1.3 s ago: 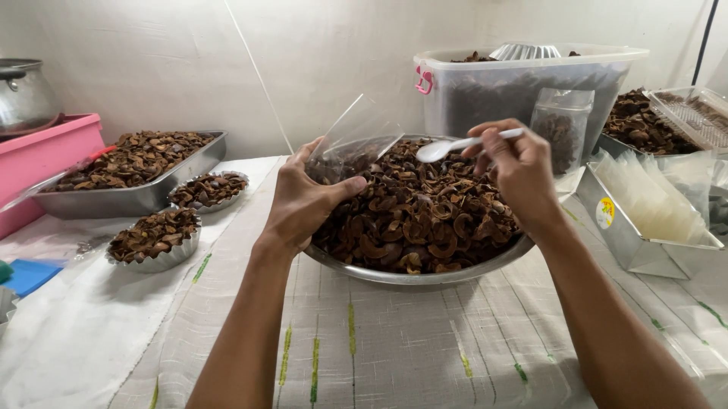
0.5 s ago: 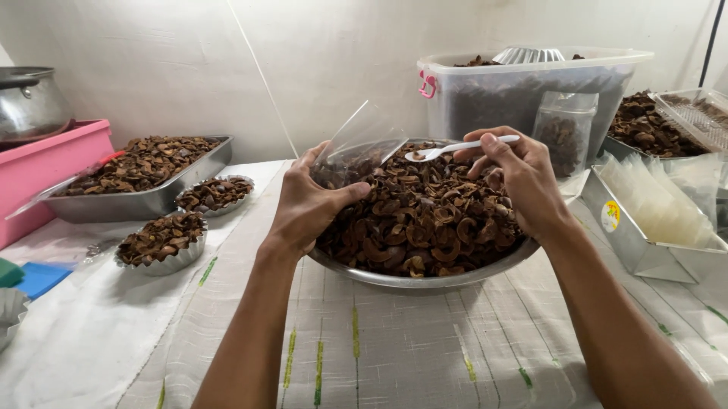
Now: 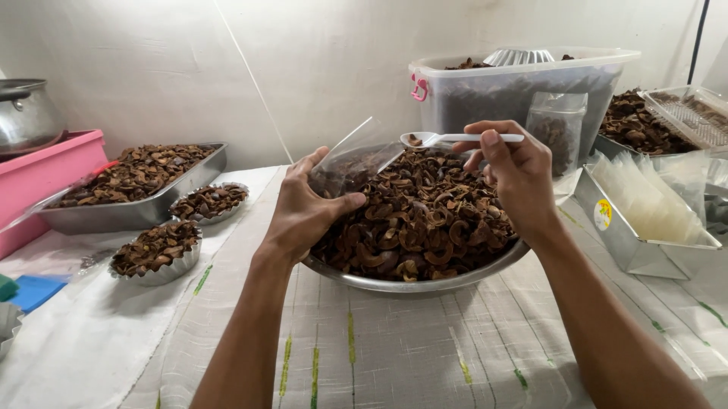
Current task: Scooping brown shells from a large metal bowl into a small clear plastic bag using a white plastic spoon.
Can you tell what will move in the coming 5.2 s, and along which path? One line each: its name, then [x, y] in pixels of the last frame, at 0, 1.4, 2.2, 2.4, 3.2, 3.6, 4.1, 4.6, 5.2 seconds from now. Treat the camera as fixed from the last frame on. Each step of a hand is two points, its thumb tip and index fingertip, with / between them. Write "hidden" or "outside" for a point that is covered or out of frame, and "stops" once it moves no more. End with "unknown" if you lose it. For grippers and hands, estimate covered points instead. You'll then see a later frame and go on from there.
white plastic spoon: [457, 137] [451, 143] [457, 147] [451, 144] [430, 175] [451, 145] [473, 151] [474, 152] [467, 168]
small clear plastic bag: [354, 162] [349, 157] [363, 169] [364, 165] [366, 172] [359, 161] [325, 147] [335, 151] [339, 152]
left hand: [376, 200]/[330, 150] [374, 195]/[329, 151] [374, 206]/[341, 145] [371, 203]/[340, 143] [373, 211]/[347, 148] [379, 201]/[348, 151] [330, 169]/[313, 157] [336, 195]/[315, 150] [340, 200]/[319, 150]
right hand: [488, 131]/[468, 134] [483, 140]/[461, 139] [493, 134]/[467, 138] [488, 142]/[463, 138] [457, 169]/[439, 172] [492, 132]/[463, 139] [511, 118]/[482, 142] [509, 118]/[482, 143] [488, 125]/[470, 159]

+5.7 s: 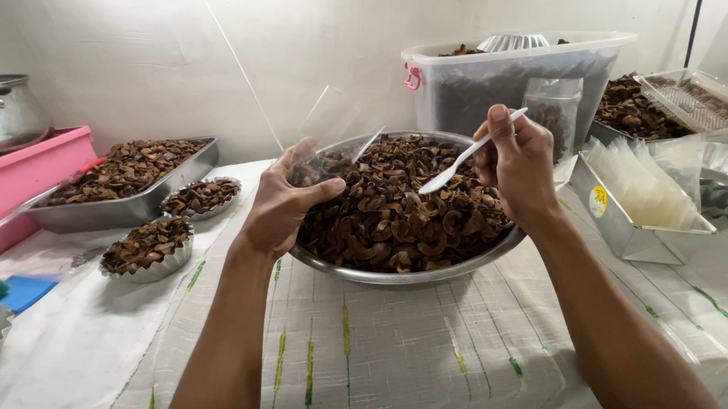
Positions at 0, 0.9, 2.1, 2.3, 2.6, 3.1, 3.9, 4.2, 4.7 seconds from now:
left hand: [351, 187]/[315, 138] [360, 194]/[324, 143] stops
right hand: [498, 109]/[475, 142] [480, 113]/[467, 148] [490, 111]/[471, 143] [484, 118]/[471, 151] [473, 120]/[461, 151] [491, 109]/[474, 139] [504, 109]/[485, 141] [487, 115]/[473, 147] [477, 122]/[463, 149]

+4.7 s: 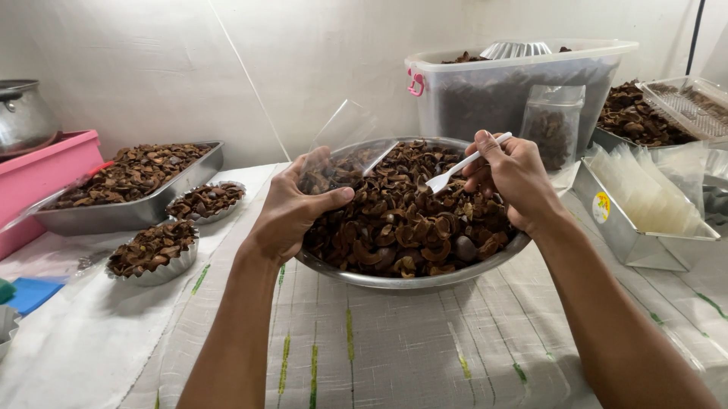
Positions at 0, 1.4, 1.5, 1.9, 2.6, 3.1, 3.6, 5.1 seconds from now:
white plastic spoon: [466, 161] [446, 136] [465, 133] [489, 153] [467, 159] [462, 158] [472, 144] [411, 135]
small clear plastic bag: [342, 152] [357, 158] [354, 158] [352, 155] [351, 155] [351, 156] [351, 157] [356, 162]
left hand: [363, 197]/[333, 150] [361, 185]/[328, 148] [358, 181]/[328, 148] [358, 182]/[330, 152] [358, 181]/[331, 152] [358, 181]/[333, 151] [359, 183]/[333, 152] [364, 193]/[332, 142]
right hand: [480, 128]/[467, 154] [479, 130]/[458, 131] [499, 118]/[474, 128] [509, 116]/[491, 144] [488, 124]/[470, 151] [487, 126]/[467, 149] [511, 115]/[486, 132] [424, 123]/[419, 127]

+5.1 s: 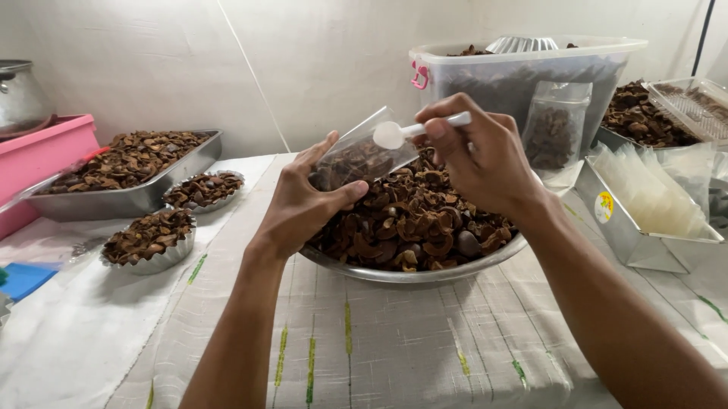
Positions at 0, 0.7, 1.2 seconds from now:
white plastic spoon: [419, 128] [461, 141] [468, 148]
small clear plastic bag: [359, 155] [341, 146] [349, 153]
left hand: [368, 187]/[335, 133] [347, 181]/[330, 141] [356, 182]/[341, 144]
right hand: [433, 115]/[427, 120] [474, 116]/[465, 135] [473, 121]/[475, 146]

